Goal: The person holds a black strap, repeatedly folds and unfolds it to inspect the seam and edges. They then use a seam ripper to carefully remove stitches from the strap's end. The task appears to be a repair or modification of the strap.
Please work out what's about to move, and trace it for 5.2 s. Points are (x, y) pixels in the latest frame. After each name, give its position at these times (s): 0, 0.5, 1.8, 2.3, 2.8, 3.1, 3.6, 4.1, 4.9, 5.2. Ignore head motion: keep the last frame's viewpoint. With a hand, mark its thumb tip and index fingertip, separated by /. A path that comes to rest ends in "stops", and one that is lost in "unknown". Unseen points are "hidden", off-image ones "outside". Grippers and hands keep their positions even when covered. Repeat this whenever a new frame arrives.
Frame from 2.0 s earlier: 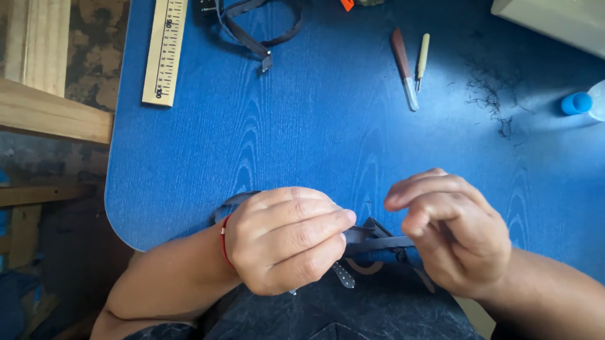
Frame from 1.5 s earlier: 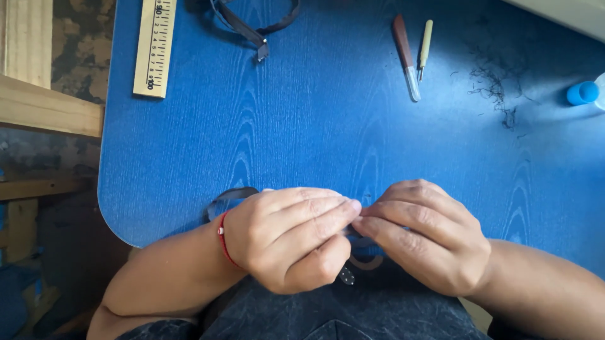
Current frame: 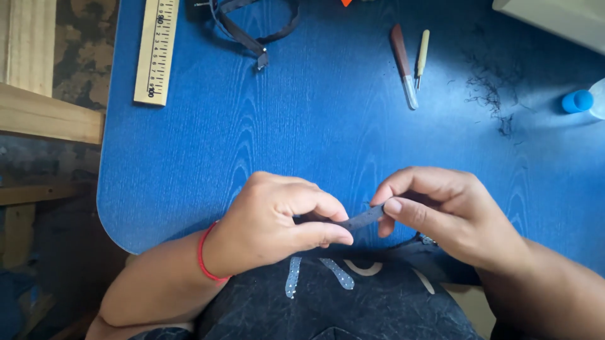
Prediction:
long dark fabric strap: (360, 221) (359, 222) (359, 212) (360, 206) (355, 234) (324, 310) (313, 278) (313, 259) (261, 268) (238, 237)
left hand: (351, 235)/(344, 226) (354, 238)/(354, 226) (355, 228)/(374, 205) (360, 222)/(375, 200) (323, 235)/(347, 232) (307, 298)/(317, 292) (290, 260)/(301, 260) (279, 239)/(287, 243) (183, 313)/(246, 246) (98, 206)/(121, 178)
right hand: (390, 206)/(374, 205) (386, 213)/(380, 209) (384, 201)/(385, 198) (382, 191)/(386, 194) (467, 132)/(454, 121) (355, 266)/(322, 240) (463, 139)/(467, 115) (418, 192)/(428, 133) (396, 276)/(380, 273) (420, 293)/(383, 274)

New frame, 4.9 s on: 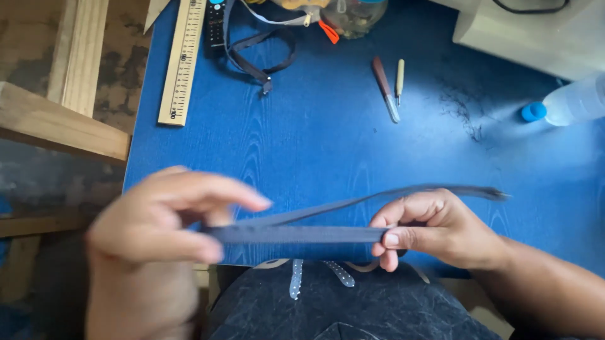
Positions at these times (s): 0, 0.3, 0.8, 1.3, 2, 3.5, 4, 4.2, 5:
long dark fabric strap: (274, 230) (254, 209) (257, 171) (268, 147) (248, 154) (256, 160) stops
left hand: (217, 251)/(263, 206) (144, 186)/(161, 166) (377, 214)/(367, 218) (381, 211)/(375, 203) (372, 201)/(372, 204) (376, 192)/(391, 183) (371, 185)/(384, 183) (374, 190)/(384, 183) (363, 181)/(377, 179)
right hand: (385, 241)/(373, 244) (404, 252)/(375, 241) (404, 247)/(369, 204) (394, 220)/(394, 203) (432, 178)/(428, 183) (406, 180)/(423, 176) (418, 176)/(421, 166) (393, 181)/(402, 174) (435, 167)/(421, 140)

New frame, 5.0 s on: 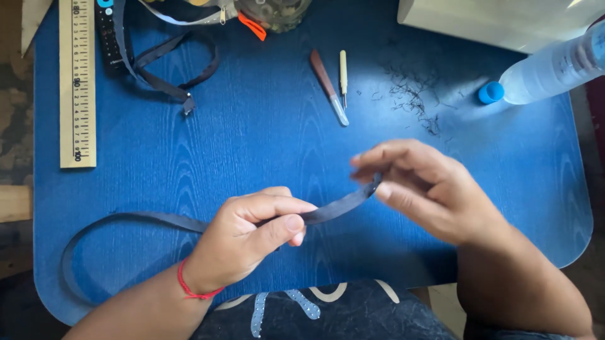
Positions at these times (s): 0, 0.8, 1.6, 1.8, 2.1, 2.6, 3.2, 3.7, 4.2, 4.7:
long dark fabric strap: (161, 218) (145, 207) (144, 203) (146, 206) (146, 206) (142, 204) (140, 205) (120, 217) (99, 219) (98, 219)
cream-handled seam ripper: (343, 76) (343, 76) (343, 76) (343, 76) (343, 76) (343, 76) (343, 76) (343, 76) (348, 46) (336, 218)
left hand: (300, 221)/(317, 212) (325, 232)/(325, 225) (322, 226)/(326, 228) (325, 231)/(328, 228) (323, 234)/(332, 226) (325, 234)/(321, 240) (318, 232)/(314, 238) (309, 225)/(310, 221) (299, 230)/(299, 232) (299, 232)/(293, 232)
right hand: (379, 193)/(362, 161) (343, 212)/(339, 216) (402, 164)/(397, 176) (442, 118)/(450, 110) (359, 225)/(355, 194) (342, 230)/(354, 217) (332, 233)/(332, 217) (391, 118)/(385, 114) (355, 66)/(349, 29) (345, 227)/(349, 219)

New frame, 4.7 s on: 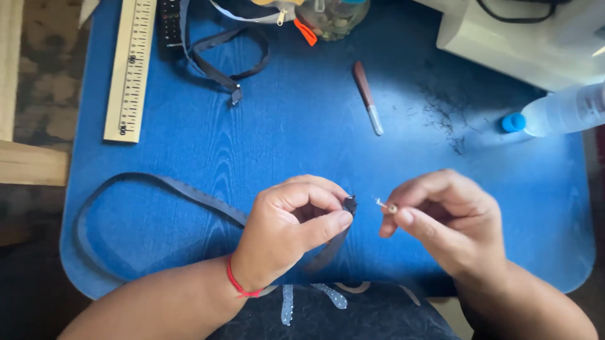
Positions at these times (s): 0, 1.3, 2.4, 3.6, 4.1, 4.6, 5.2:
long dark fabric strap: (165, 182) (196, 167) (201, 169) (201, 173) (205, 168) (199, 171) (205, 172)
cream-handled seam ripper: (389, 208) (385, 223) (375, 229) (395, 233) (396, 210) stops
left hand: (347, 218)/(342, 218) (359, 232)/(360, 226) (359, 239)/(363, 231) (372, 245)/(374, 239) (367, 223)/(364, 223) (371, 223)/(362, 220) (367, 217)/(362, 222)
right hand: (397, 216)/(400, 210) (400, 232)/(381, 222) (389, 237)/(375, 220) (399, 241)/(390, 230) (379, 216)/(373, 220) (376, 219)/(374, 222) (384, 221)/(380, 231)

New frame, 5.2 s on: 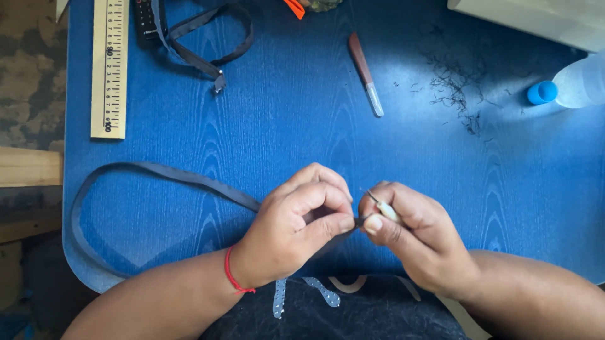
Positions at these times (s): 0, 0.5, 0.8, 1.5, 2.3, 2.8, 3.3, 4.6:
long dark fabric strap: (170, 173) (165, 169) (172, 171) (168, 171) (174, 173) (171, 171) (171, 169) (166, 202)
cream-handled seam ripper: (386, 210) (395, 188) (401, 190) (430, 182) (427, 204) (417, 179) (418, 179) (430, 189)
left hand: (352, 216)/(348, 221) (344, 218)/(336, 221) (348, 221)/(343, 222) (349, 220)/(341, 223) (354, 217)/(342, 223) (355, 233)/(344, 230) (354, 235)/(350, 234) (352, 219)/(339, 201)
right hand: (372, 219)/(370, 229) (379, 205)/(380, 203) (364, 214)/(392, 206) (385, 194)/(420, 196) (370, 218)/(409, 216) (369, 211)/(410, 197) (371, 213)/(412, 198) (371, 212)/(415, 206)

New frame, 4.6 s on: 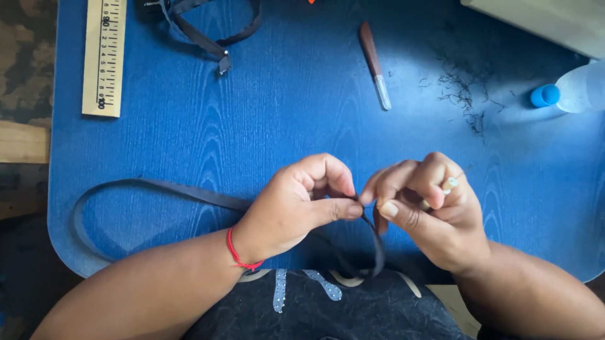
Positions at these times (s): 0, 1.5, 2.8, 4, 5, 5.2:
long dark fabric strap: (170, 187) (182, 185) (162, 188) (146, 191) (153, 191) (155, 192)
cream-handled seam ripper: (448, 185) (420, 181) (416, 209) (363, 214) (360, 226) (356, 229)
left hand: (361, 213)/(349, 194) (354, 224)/(336, 204) (352, 210)/(355, 199) (337, 208)/(337, 215) (337, 215)/(341, 222) (342, 218)/(342, 229)
right hand: (384, 206)/(431, 202) (370, 231)/(413, 199) (361, 196)/(408, 212) (372, 215)/(359, 218) (371, 228)/(358, 219) (368, 227)/(355, 221)

